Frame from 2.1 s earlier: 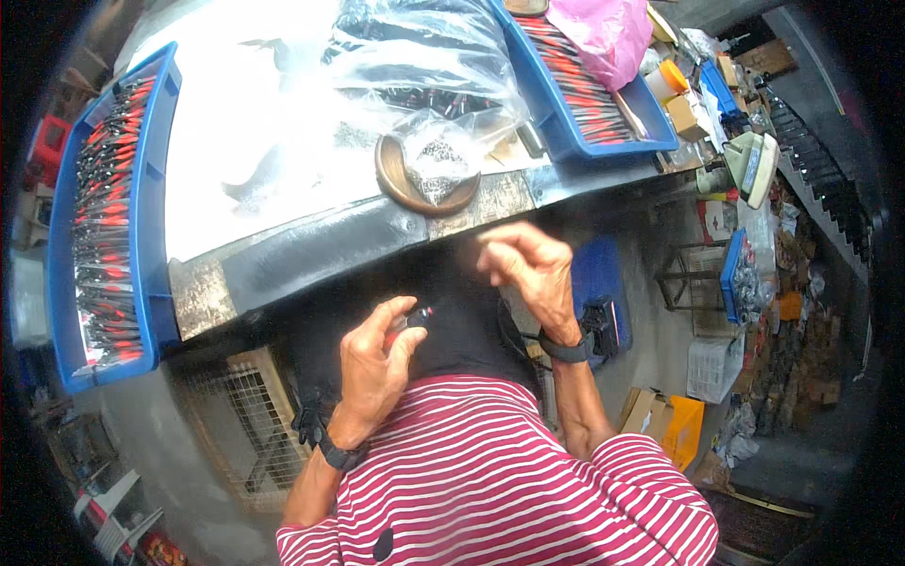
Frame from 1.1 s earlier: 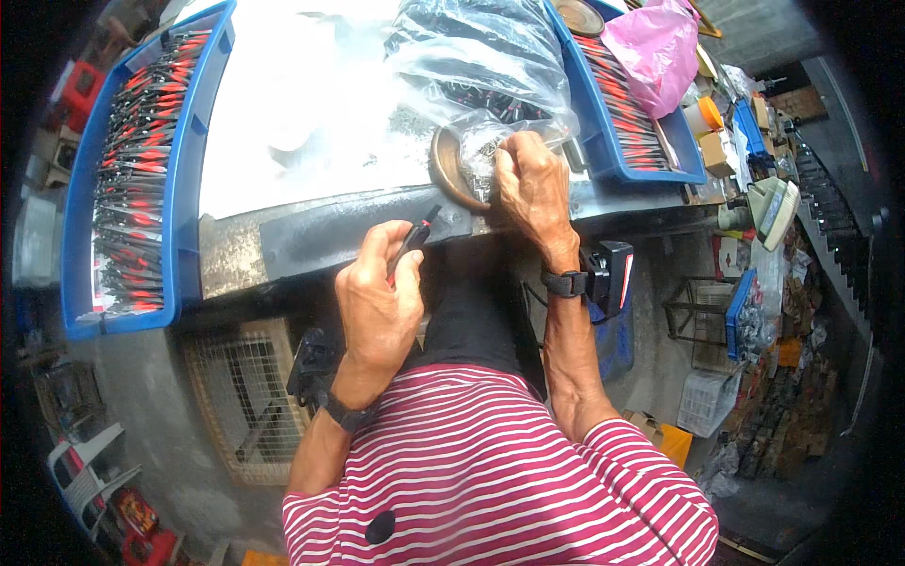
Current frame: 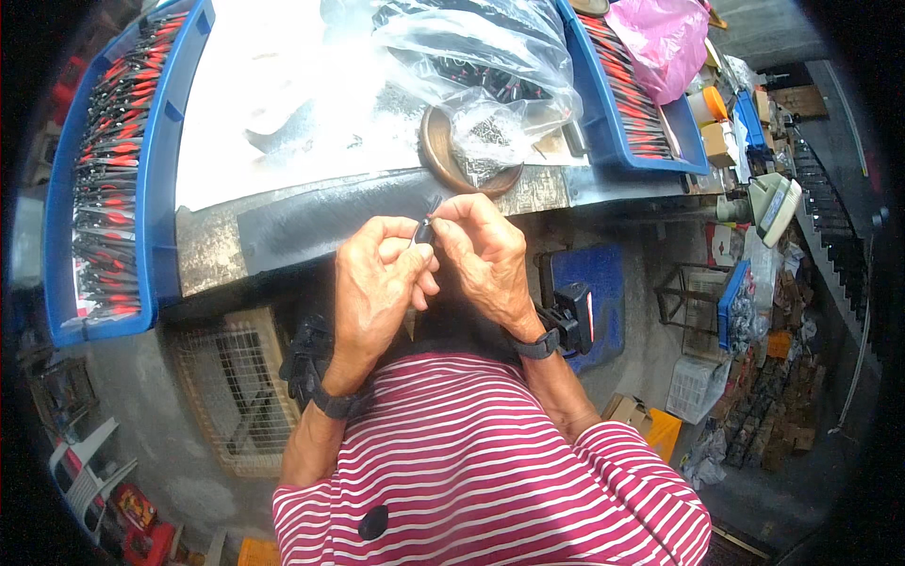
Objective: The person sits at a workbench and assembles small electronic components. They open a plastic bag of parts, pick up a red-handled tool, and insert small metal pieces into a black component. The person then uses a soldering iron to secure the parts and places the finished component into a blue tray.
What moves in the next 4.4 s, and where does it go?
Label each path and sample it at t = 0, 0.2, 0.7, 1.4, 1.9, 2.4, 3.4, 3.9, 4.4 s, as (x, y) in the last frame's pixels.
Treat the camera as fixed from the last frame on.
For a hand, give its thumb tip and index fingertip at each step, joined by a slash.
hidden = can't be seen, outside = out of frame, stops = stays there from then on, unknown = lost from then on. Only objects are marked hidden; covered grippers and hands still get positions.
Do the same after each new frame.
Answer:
red and grey tool with black head: (420, 241) (421, 241) (420, 252) (427, 287) (433, 297) (430, 311) (413, 340) stops
left hand: (424, 245)/(424, 234) (426, 249)/(424, 236) (420, 255)/(418, 234) (431, 291)/(434, 271) (443, 302)/(440, 300) (437, 309)/(436, 310) (421, 310)/(427, 319) stops
right hand: (438, 225)/(435, 219) (438, 228)/(440, 222) (441, 243)/(447, 224) (444, 277)/(447, 256) (446, 294)/(442, 286) (446, 301)/(439, 300) (437, 303)/(430, 303) stops

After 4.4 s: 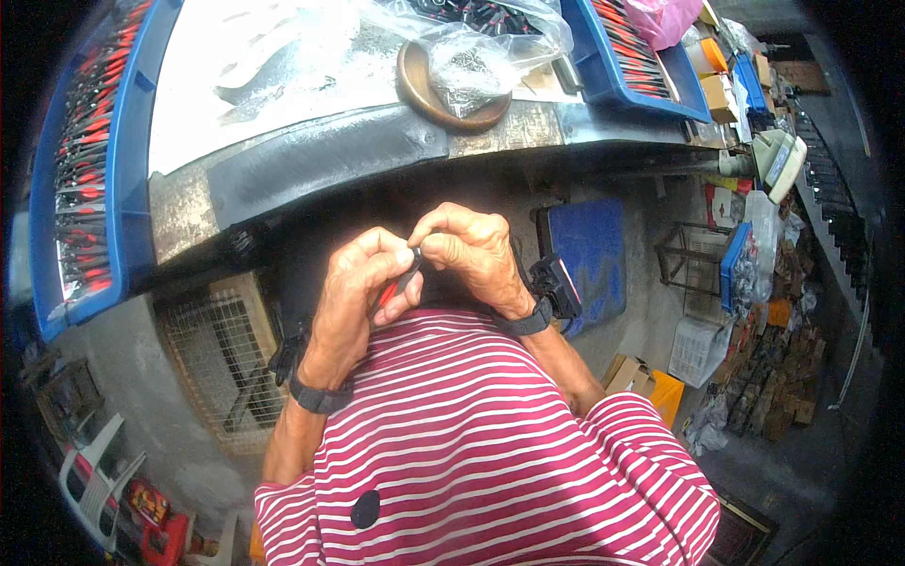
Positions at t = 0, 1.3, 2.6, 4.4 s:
red and grey tool with black head: (393, 287) (384, 183) (371, 175) (388, 259)
left hand: (402, 253)/(409, 262) (386, 186)/(389, 172) (375, 172)/(375, 161) (391, 214)/(393, 237)
right hand: (421, 241)/(411, 243) (473, 71)/(477, 66) (398, 151)/(397, 148) (410, 194)/(404, 208)

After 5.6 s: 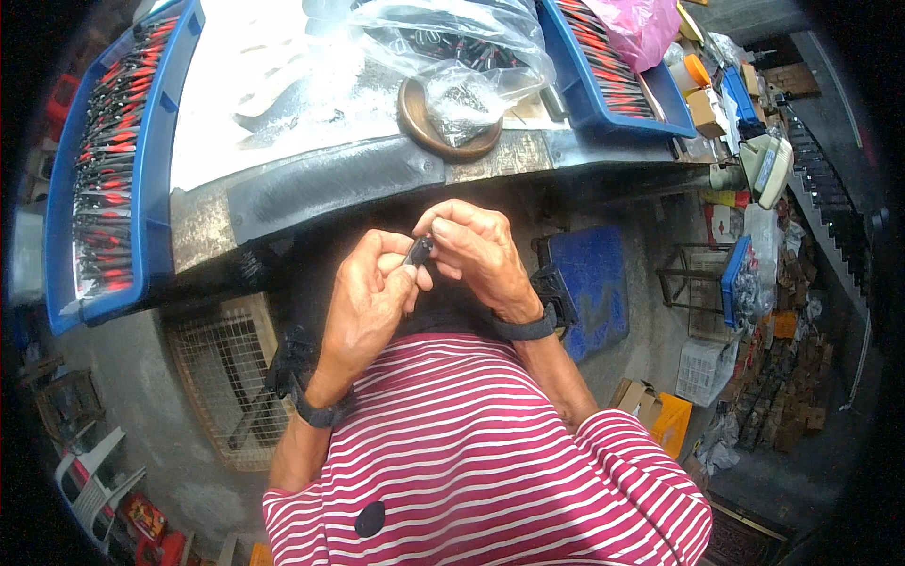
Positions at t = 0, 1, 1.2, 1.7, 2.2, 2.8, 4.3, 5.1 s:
red and grey tool with black head: (412, 262) (427, 275) (428, 274) (424, 291) (418, 307) (418, 297) (431, 306) (384, 258)
left hand: (414, 262)/(419, 251) (425, 282)/(424, 261) (434, 278)/(431, 267) (430, 274)/(436, 276) (424, 268)/(432, 280) (416, 265)/(438, 277) (438, 298)/(445, 293) (383, 242)/(395, 231)
right hand: (436, 224)/(419, 230) (445, 263)/(433, 244) (453, 256)/(436, 247) (444, 244)/(435, 247) (441, 246)/(435, 255) (443, 238)/(434, 257) (461, 235)/(442, 253) (397, 392)/(399, 383)

